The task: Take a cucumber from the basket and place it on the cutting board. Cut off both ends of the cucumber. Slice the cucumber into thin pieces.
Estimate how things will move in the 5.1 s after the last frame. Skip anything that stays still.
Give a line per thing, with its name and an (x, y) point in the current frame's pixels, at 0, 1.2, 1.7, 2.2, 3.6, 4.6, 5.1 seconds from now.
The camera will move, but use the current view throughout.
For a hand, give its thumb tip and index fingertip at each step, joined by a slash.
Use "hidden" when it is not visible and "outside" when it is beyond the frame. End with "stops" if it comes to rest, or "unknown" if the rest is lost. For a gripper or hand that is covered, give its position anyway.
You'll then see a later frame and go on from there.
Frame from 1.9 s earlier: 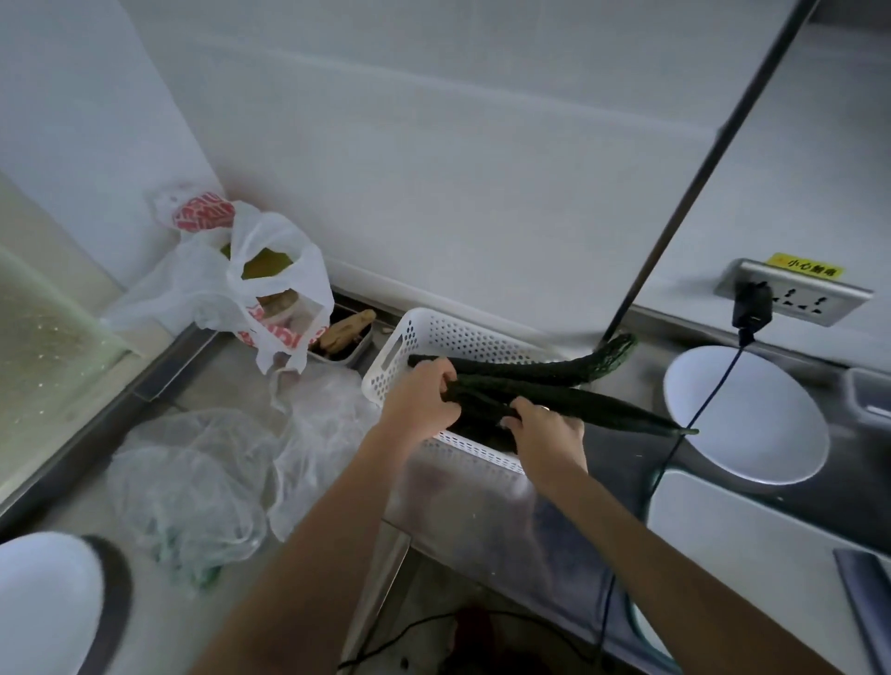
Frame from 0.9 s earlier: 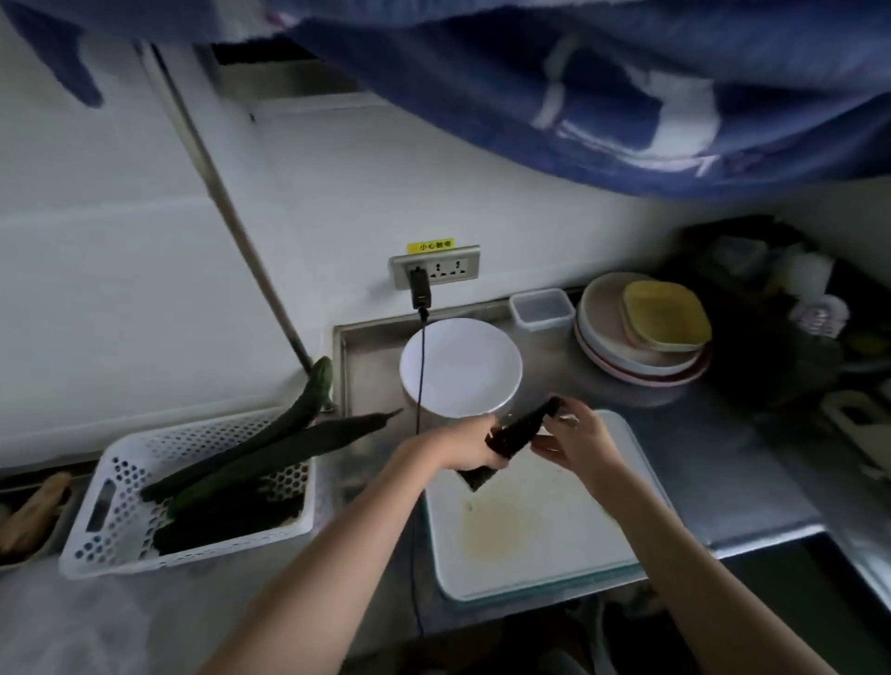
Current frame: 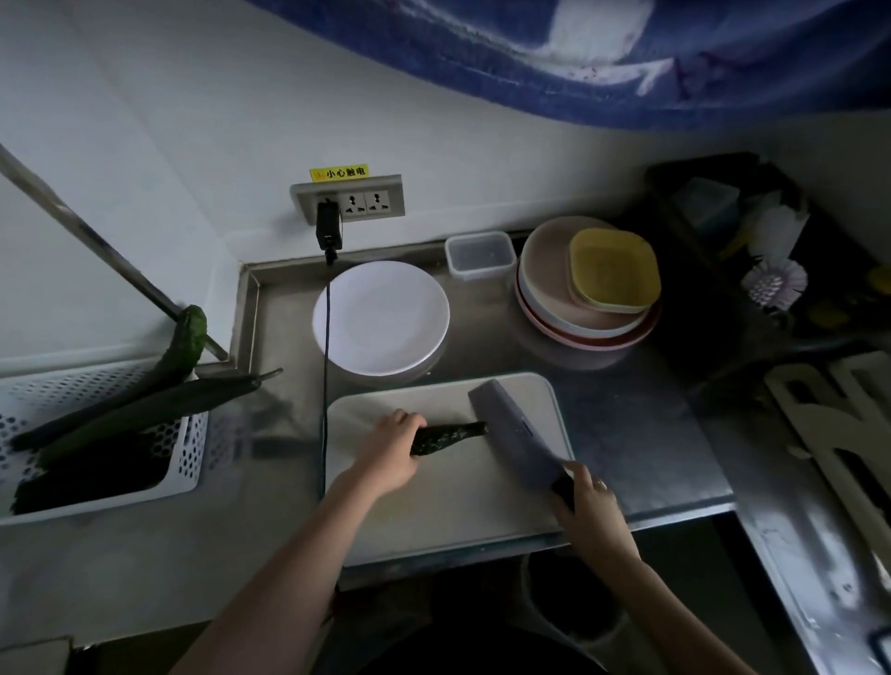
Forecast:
dark green cucumber: (429, 440) (451, 437) (432, 434) (421, 439) (401, 432) (429, 433) (428, 435)
cleaver with black handle: (526, 445) (493, 432) (510, 424) (557, 423) (552, 399) (552, 417) (478, 445)
small cucumber end piece: hidden (495, 421) (495, 421) (495, 421) (482, 367) (506, 385) (506, 385)
left hand: (418, 450)/(424, 421) (453, 445)/(452, 426) (443, 425)/(427, 412) (417, 419)/(392, 426) (409, 437)/(403, 416) (436, 448)/(440, 419) (422, 459)/(449, 435)
right hand: (551, 493)/(564, 465) (501, 476)/(511, 479) (511, 459)/(523, 473) (555, 456)/(575, 452) (491, 370)/(488, 361) (552, 469)/(572, 445) (481, 483)/(495, 489)

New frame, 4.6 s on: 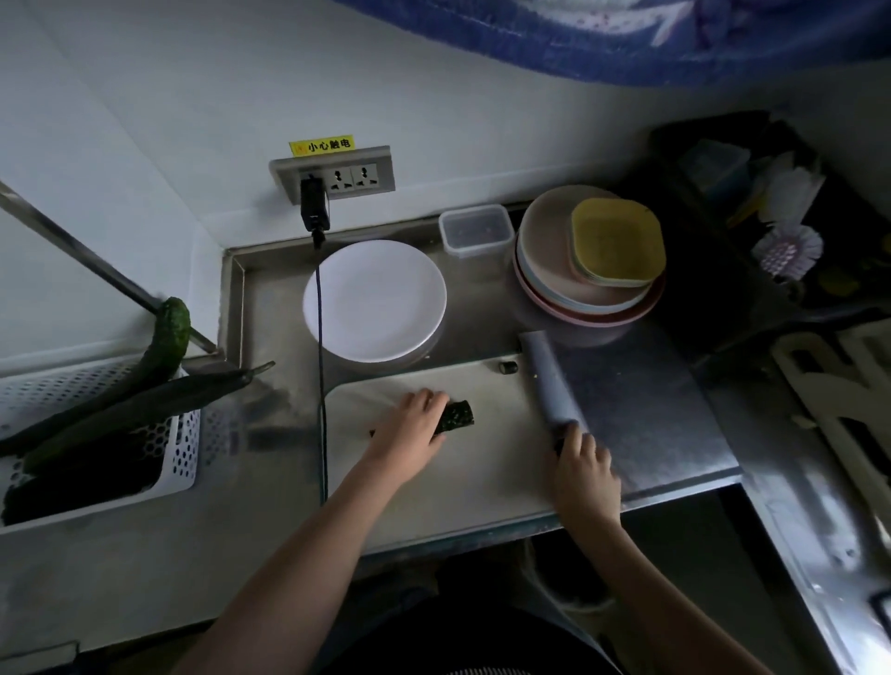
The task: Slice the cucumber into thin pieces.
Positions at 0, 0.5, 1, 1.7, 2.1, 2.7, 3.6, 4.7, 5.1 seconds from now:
cleaver with black handle: (555, 397) (482, 430) (474, 432) (472, 428) (471, 426) (472, 428) (472, 423) (481, 421) (469, 422)
left hand: (438, 435)/(442, 404) (424, 446)/(452, 420) (410, 444)/(461, 417) (437, 427)/(461, 410) (425, 441)/(459, 414) (435, 424)/(459, 409) (434, 423)/(462, 406) (424, 429)/(447, 420) (432, 436)/(456, 420)
right hand: (558, 451)/(577, 425) (487, 470)/(502, 475) (483, 471)/(490, 470) (484, 468)/(493, 472) (483, 467)/(490, 466) (485, 469)/(493, 474) (483, 465)/(493, 469) (489, 464)/(500, 467) (482, 467)/(488, 468)

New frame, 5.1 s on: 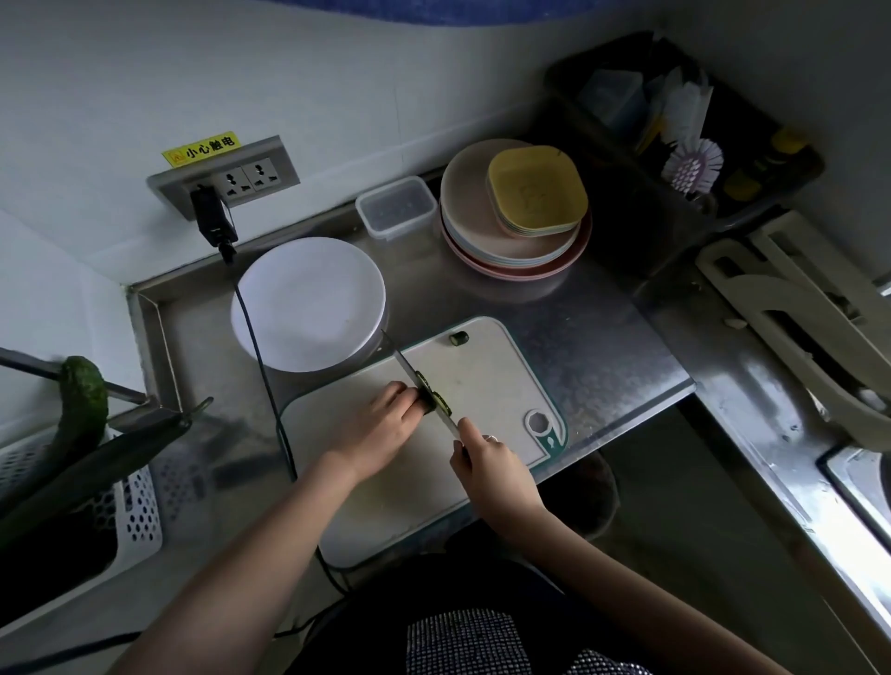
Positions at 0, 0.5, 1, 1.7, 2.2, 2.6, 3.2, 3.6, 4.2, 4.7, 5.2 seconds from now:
cleaver with black handle: (436, 404) (435, 408) (438, 399) (467, 383) (485, 393) (485, 405) (472, 417) (481, 389) (503, 377) (458, 395) (424, 406)
thin round cucumber slice: hidden hidden (434, 458) (434, 458) (434, 458) (434, 458) (434, 458) (435, 457) (466, 408) hidden hidden
left hand: (403, 427)/(423, 405) (402, 420)/(416, 410) (399, 422)/(417, 405) (458, 426)/(467, 391) (462, 393)/(461, 379) (466, 407)/(461, 380) (473, 413)/(471, 390) (430, 439)/(426, 415) (460, 401)/(456, 389) (402, 437)/(416, 409) (403, 441)/(419, 409)
right hand: (457, 444)/(464, 444) (462, 452)/(464, 448) (464, 441)/(474, 443) (495, 425)/(509, 406) (515, 422)/(525, 405) (513, 428)/(522, 413) (504, 461)/(514, 441) (512, 432)/(530, 425) (525, 424)/(545, 427) (477, 436)/(491, 443) (450, 452)/(457, 448)

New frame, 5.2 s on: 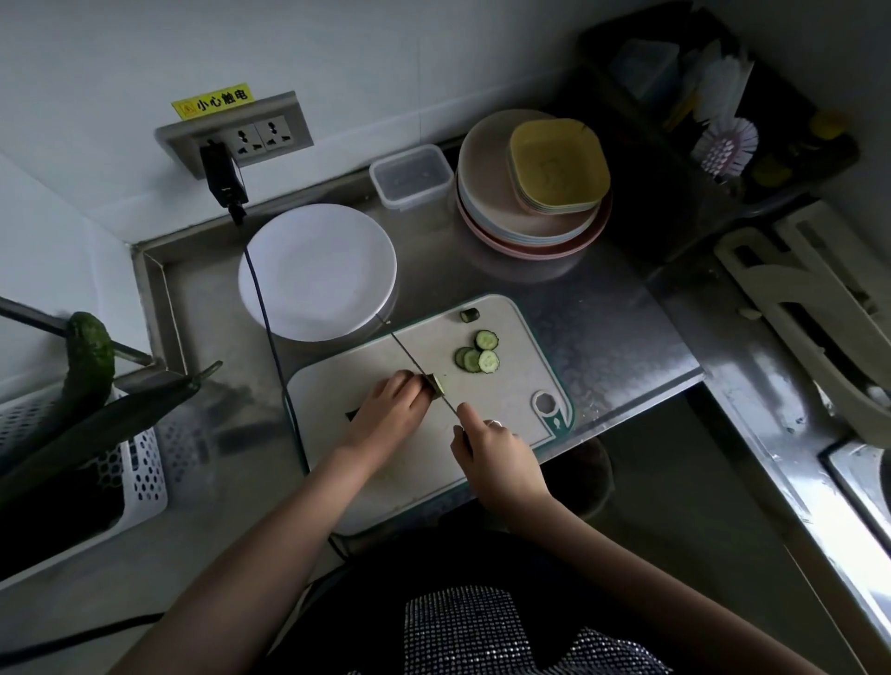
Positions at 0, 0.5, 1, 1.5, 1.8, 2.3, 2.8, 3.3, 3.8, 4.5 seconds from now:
cleaver with black handle: (433, 381) (431, 383) (436, 383) (440, 382) (436, 386) (434, 382) (435, 385) (459, 377) (432, 388) (435, 393)
left hand: (409, 415)/(427, 384) (405, 415)/(419, 392) (410, 410)/(423, 386) (411, 400)/(428, 387) (416, 401)/(424, 387) (414, 397)/(422, 385) (407, 400)/(427, 381) (408, 414)/(423, 393) (415, 400)/(410, 393) (403, 409)/(420, 388)
right hand: (457, 428)/(465, 424) (450, 428)/(459, 425) (452, 428)/(460, 428) (460, 429)/(472, 433) (458, 432)/(468, 432) (456, 429)/(465, 431) (463, 428)/(471, 428) (486, 423)/(496, 423) (462, 436)/(472, 439) (465, 439)/(473, 439)

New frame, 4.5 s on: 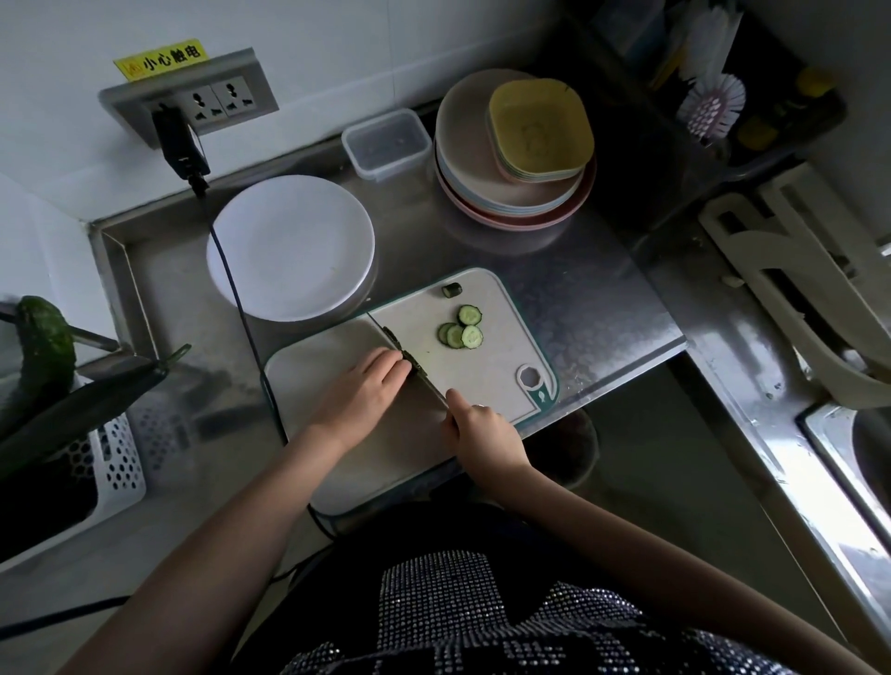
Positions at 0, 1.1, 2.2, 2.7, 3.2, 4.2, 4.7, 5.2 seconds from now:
cleaver with black handle: (418, 370) (473, 374) (462, 380) (426, 357) (408, 357) (418, 361) (407, 357) (407, 367)
left hand: (386, 388)/(403, 366) (467, 359)/(469, 328) (429, 313)/(439, 307) (388, 391)/(385, 357) (387, 375)/(391, 359) (385, 370)/(391, 359) (384, 372)/(387, 363) (379, 375)/(390, 362)
right hand: (450, 415)/(458, 416) (508, 431)/(521, 412) (509, 442)/(526, 422) (441, 391)/(460, 392) (438, 397)/(450, 401) (445, 395)/(457, 405) (434, 397)/(447, 405) (438, 408)/(450, 416)

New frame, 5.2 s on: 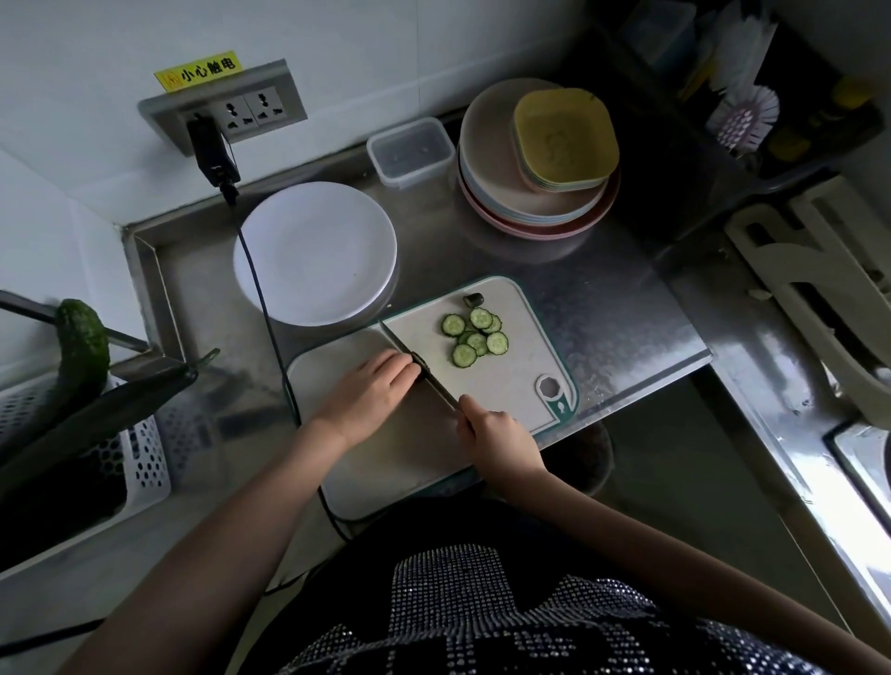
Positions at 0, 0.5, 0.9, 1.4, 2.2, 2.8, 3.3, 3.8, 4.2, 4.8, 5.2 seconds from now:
cleaver with black handle: (427, 374) (430, 366) (425, 368) (427, 376) (481, 361) (473, 398) (495, 366) (510, 357) (511, 352) (516, 349) (451, 388)
thin round cucumber slice: hidden hidden hidden (424, 422) (424, 422) (424, 422) (427, 422) (429, 423) (429, 417) (451, 345) hidden
left hand: (400, 382)/(410, 369) (401, 379)/(405, 375) (404, 377)/(402, 374) (397, 383)/(405, 372) (439, 397)/(452, 370) (455, 360)/(466, 359) (433, 419)/(436, 397) (411, 451)/(431, 419) (409, 428)/(429, 417) (438, 352)/(447, 330) (372, 414)/(383, 372)
right hand: (458, 417)/(469, 425) (458, 409)/(470, 421) (453, 409)/(466, 422) (457, 413)/(469, 419) (504, 405)/(530, 383) (505, 450)/(523, 411) (522, 411)/(546, 384) (528, 407)/(553, 393) (531, 405)/(555, 394) (533, 405)/(556, 396) (482, 431)/(492, 430)

